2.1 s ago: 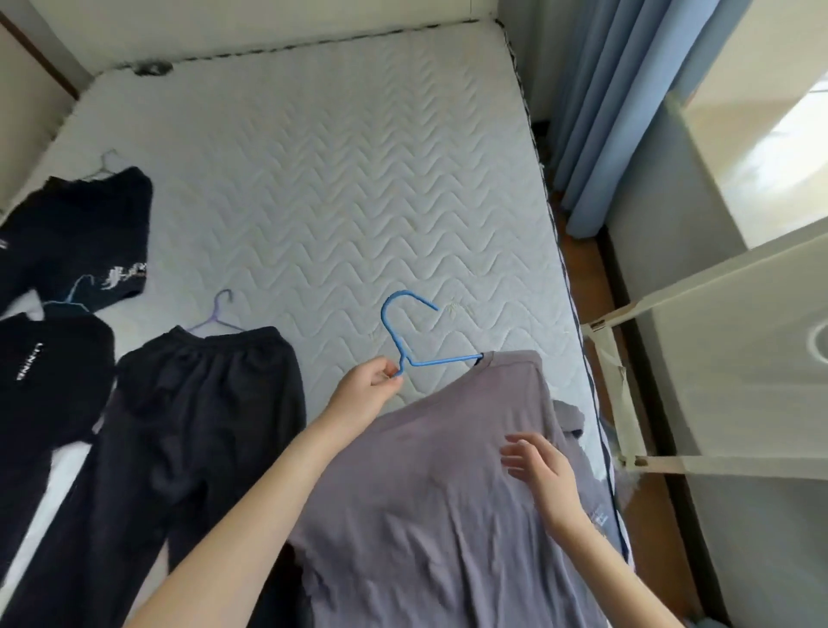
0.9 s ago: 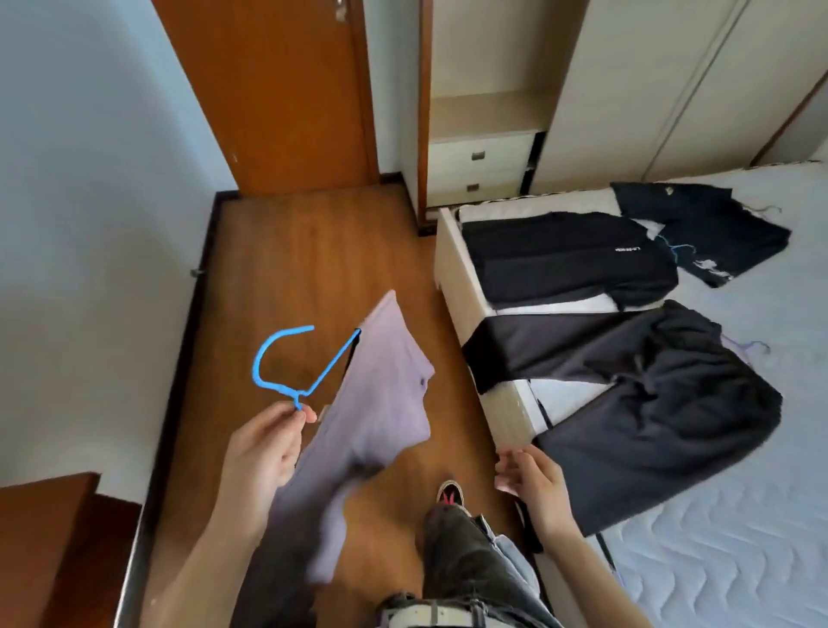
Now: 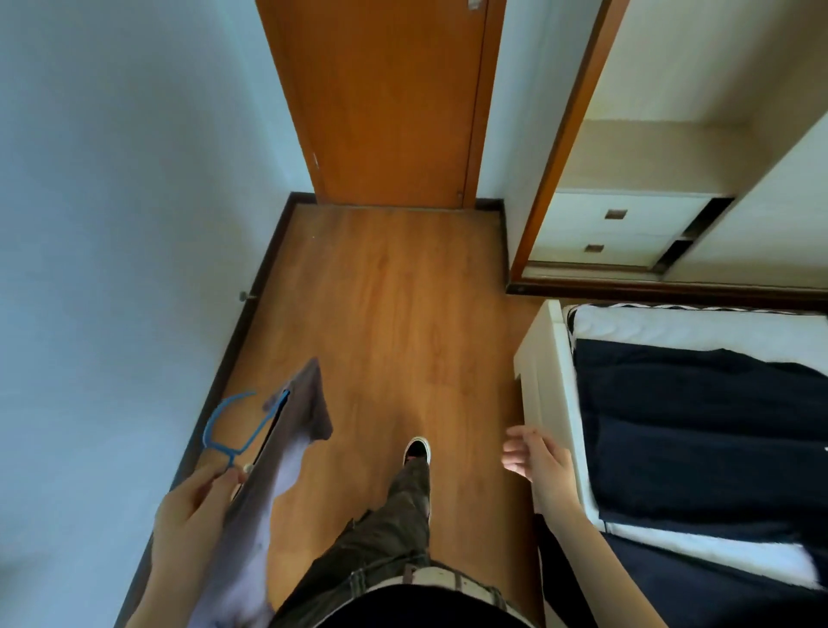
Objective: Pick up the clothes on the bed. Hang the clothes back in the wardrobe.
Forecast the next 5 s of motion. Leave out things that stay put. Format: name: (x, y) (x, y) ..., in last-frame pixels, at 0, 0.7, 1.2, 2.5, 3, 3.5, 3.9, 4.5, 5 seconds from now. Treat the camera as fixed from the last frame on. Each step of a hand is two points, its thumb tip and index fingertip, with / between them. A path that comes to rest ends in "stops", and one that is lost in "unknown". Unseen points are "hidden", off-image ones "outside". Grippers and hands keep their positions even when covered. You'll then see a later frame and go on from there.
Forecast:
purple-grey T-shirt on blue hanger: (265, 492) (474, 230) (563, 192) (797, 263) (812, 248) (827, 231) outside (736, 126) (722, 31)
black T-shirt on blue hanger: (705, 434) (705, 434) (705, 434) (705, 434) (757, 475) outside outside outside outside
left hand: (238, 476)/(250, 485) (486, 157)/(479, 166) (590, 89)/(592, 93) outside unknown
right hand: (525, 439)/(506, 440) (618, 265)/(605, 262) (682, 174)/(668, 170) outside outside outside outside outside outside

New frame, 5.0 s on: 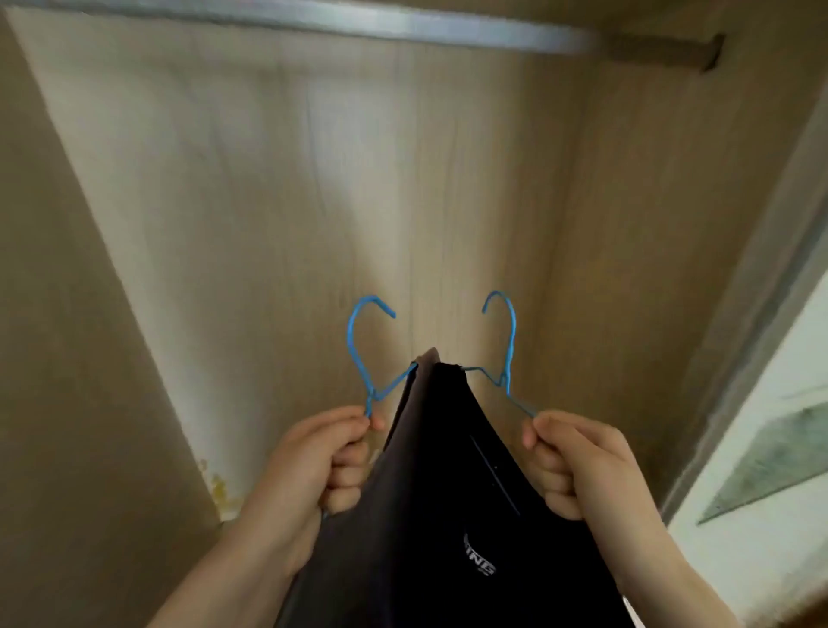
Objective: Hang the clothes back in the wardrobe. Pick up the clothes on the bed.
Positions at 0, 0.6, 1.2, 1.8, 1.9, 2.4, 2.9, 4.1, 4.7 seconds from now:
purple-grey T-shirt on blue hanger: (362, 544) (404, 311) (445, 282) (518, 293) (517, 300) (550, 358) (550, 358) hidden hidden
black T-shirt on blue hanger: (492, 531) (513, 287) (513, 268) (564, 292) (563, 300) (619, 322) (619, 322) hidden hidden
left hand: (365, 427)/(380, 431) (460, 105)/(474, 97) (493, 133)/(499, 131) (572, 135)/(576, 139) (571, 134)/(578, 139) (567, 162)/(577, 140) outside outside outside
right hand: (535, 426)/(534, 447) (562, 104)/(560, 101) (550, 127)/(536, 128) (612, 138)/(600, 139) (611, 139)/(597, 140) (649, 170)/(634, 154) outside outside outside

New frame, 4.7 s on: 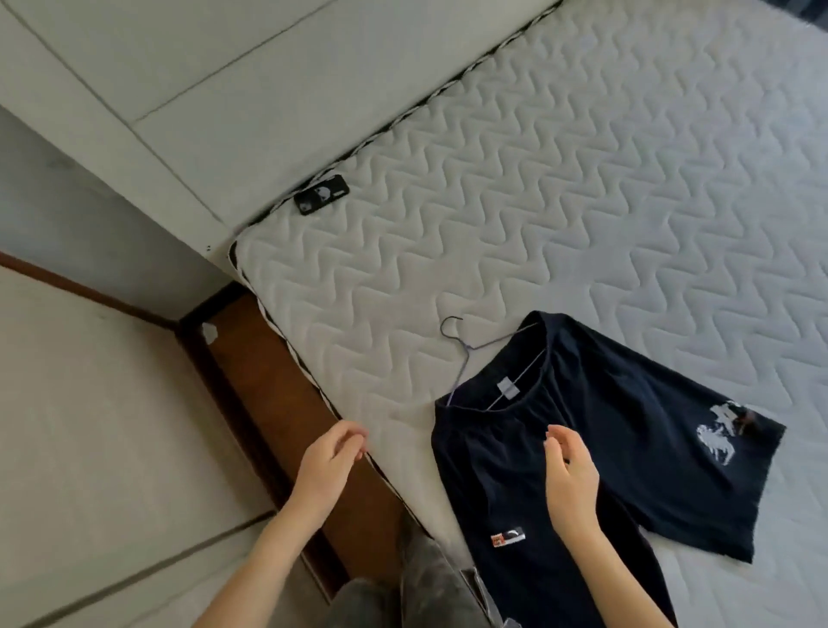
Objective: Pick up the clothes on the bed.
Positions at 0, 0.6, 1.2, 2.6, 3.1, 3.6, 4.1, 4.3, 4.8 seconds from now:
navy shorts on purple hanger: (582, 447) (591, 445) (602, 453) outside outside outside hidden hidden hidden
left hand: (357, 439)/(372, 441) (467, 370)/(466, 366) (522, 359)/(523, 369) outside outside unknown
right hand: (552, 441)/(545, 427) (538, 435)/(555, 417) (571, 434)/(591, 416) outside unknown

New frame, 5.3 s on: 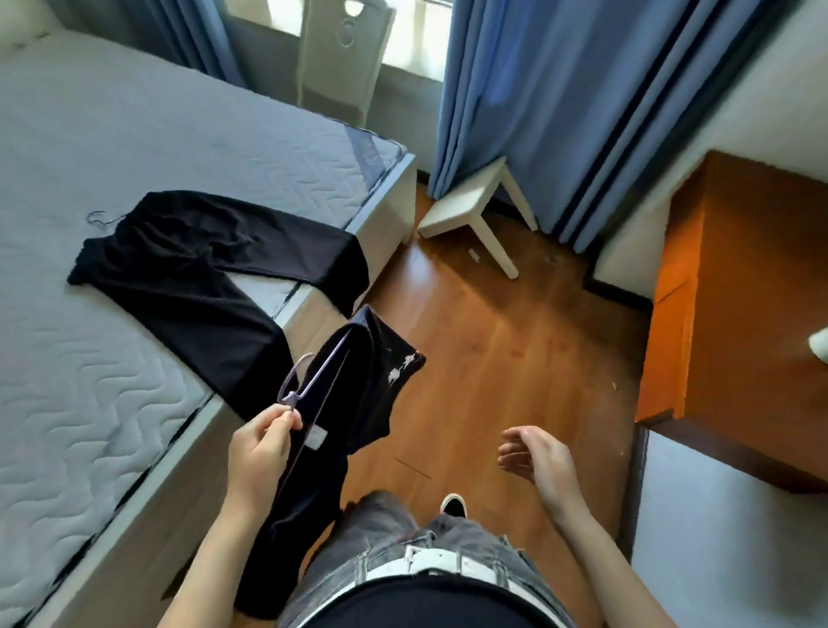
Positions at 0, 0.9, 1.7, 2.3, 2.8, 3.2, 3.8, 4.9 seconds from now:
navy shorts on purple hanger: (330, 440) (165, 288) (96, 239) (81, 239) outside (28, 249) outside hidden
black trousers on purple hanger: (213, 272) (213, 272) (200, 258) (200, 253) (155, 188) (133, 210) (38, 500) outside
left hand: (289, 417)/(300, 433) (60, 252)/(72, 241) (52, 222)/(53, 213) (26, 239)/(33, 228) outside outside outside unknown
right hand: (523, 435)/(502, 443) (262, 174)/(254, 183) (103, 200)/(100, 204) (93, 193)/(85, 193) outside outside outside unknown

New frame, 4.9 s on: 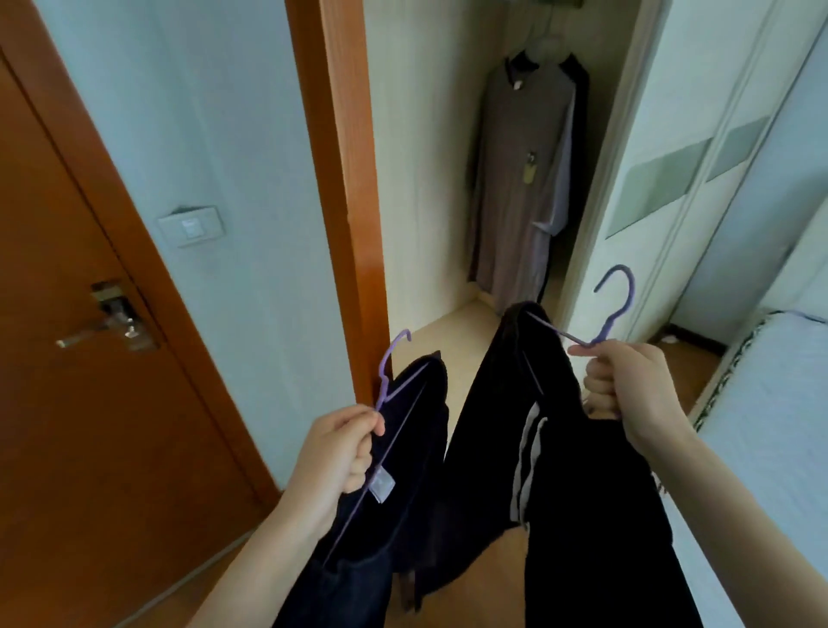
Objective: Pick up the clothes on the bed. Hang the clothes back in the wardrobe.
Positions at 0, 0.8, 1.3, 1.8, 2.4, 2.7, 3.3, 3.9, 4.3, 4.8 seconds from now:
purple-grey T-shirt on blue hanger: (520, 181) (520, 181) (520, 181) (520, 181) (520, 181) (520, 181) (520, 181) (522, 155) (506, 144) (534, 140)
black T-shirt on blue hanger: (573, 142) (573, 142) (573, 142) (573, 142) (573, 142) (573, 142) (573, 142) (573, 142) (573, 142) (532, 106)
navy shorts on purple hanger: (375, 505) (492, 142) (476, 67) (469, 70) (479, 73) stops
black trousers on purple hanger: (556, 505) (523, 159) (489, 102) (472, 96) (468, 104) (475, 105) (491, 117) (499, 105) stops
left hand: (371, 417)/(380, 434) (453, 117)/(463, 113) (424, 13)/(435, 5) (400, 34)/(410, 24) (385, 28)/(391, 49) outside outside outside outside unknown
right hand: (580, 354)/(602, 351) (513, 99)/(504, 102) (458, 8)/(455, 1) (431, 11)/(424, 4) (424, 29)/(419, 34) (429, 27)/(426, 47) (454, 26)/(450, 43) (529, 66)/(525, 52) (503, 65)/(495, 50) unknown

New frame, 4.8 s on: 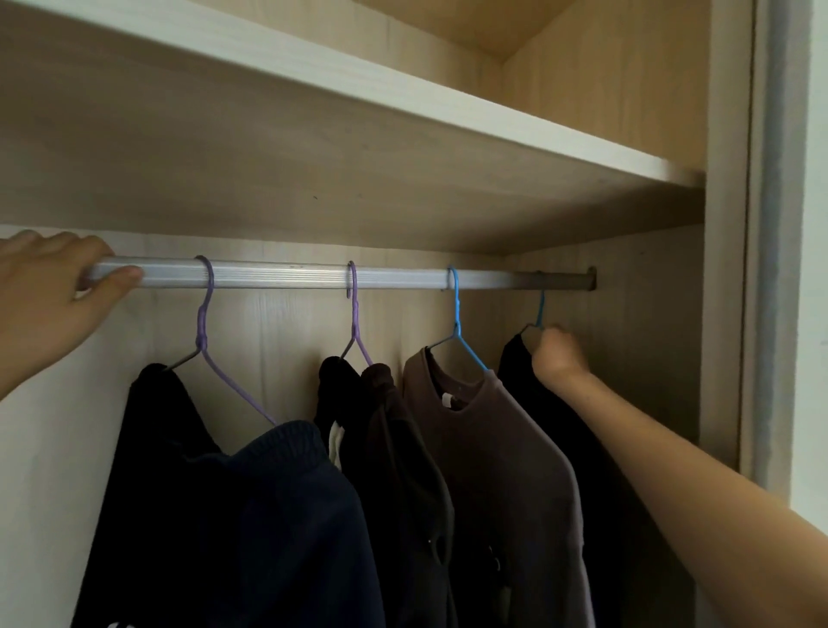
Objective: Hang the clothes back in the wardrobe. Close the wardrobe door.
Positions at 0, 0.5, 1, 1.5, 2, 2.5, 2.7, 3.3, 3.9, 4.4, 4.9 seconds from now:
black T-shirt on blue hanger: (490, 376) (477, 363) (488, 361) (667, 563) (667, 563) (667, 563) (667, 563) hidden hidden hidden hidden
white sliding wardrobe door: (796, 337) (796, 337) (796, 337) (796, 337) (796, 337) (796, 337) outside outside outside outside outside

